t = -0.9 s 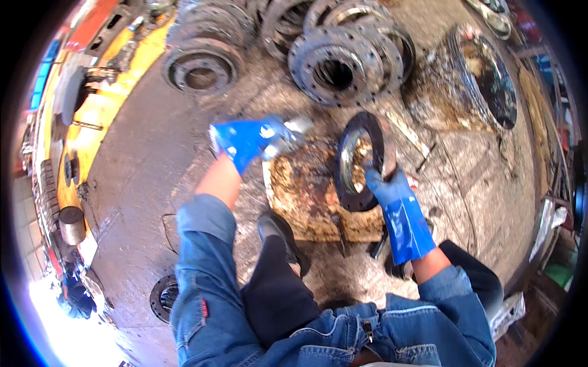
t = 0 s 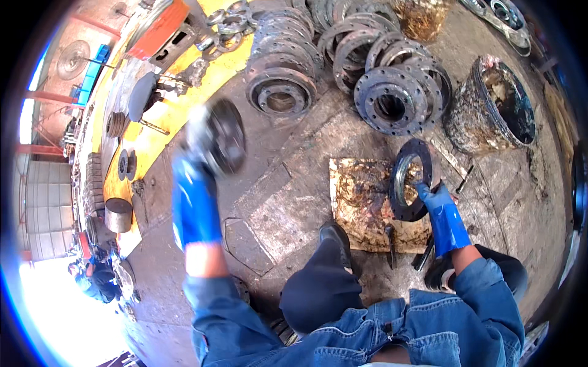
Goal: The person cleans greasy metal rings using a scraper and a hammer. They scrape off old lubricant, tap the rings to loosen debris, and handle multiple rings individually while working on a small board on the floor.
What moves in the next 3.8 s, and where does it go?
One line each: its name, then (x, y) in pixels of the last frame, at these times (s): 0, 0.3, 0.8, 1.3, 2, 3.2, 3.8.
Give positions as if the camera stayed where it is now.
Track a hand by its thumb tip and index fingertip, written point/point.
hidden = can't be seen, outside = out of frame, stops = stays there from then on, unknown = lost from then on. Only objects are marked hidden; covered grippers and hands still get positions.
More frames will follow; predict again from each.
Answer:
dark metal flange ring with bolt holes: (413, 179) (409, 179) (406, 185) (405, 201) (410, 219) (400, 131) (400, 131)
grease-stained board: (375, 206) (375, 206) (375, 206) (375, 209) (391, 184) (380, 185) (380, 185)
thin metal scraper chisel: (391, 246) (391, 246) (391, 246) (391, 246) (391, 246) (391, 246) (380, 236)
left hand: (201, 144)/(208, 133) (242, 52)/(231, 50) (351, 170)/(341, 153) (354, 173)/(348, 167) (360, 136)/(355, 132) (356, 146)/(352, 142) (366, 204)/(365, 201)
right hand: (426, 177)/(422, 173) (421, 181)/(421, 174) (412, 197)/(416, 187) (410, 215)/(416, 200) (428, 242)/(433, 223) (388, 240)/(396, 230) (378, 250)/(381, 246)

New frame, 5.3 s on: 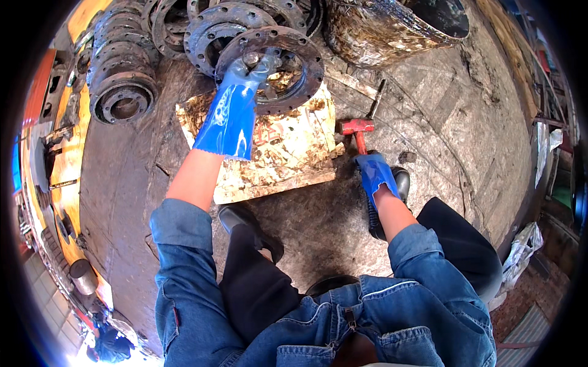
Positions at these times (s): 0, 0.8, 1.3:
thin metal scraper chisel: (251, 62) (265, 79) (269, 78)
red hammer with black grip: (361, 149) (283, 96) (288, 91)
left hand: (263, 71)/(266, 70) (293, 80)/(292, 70) (293, 79)/(294, 74)
right hand: (361, 158)/(362, 157) (282, 102)/(287, 109) (276, 103)/(294, 109)

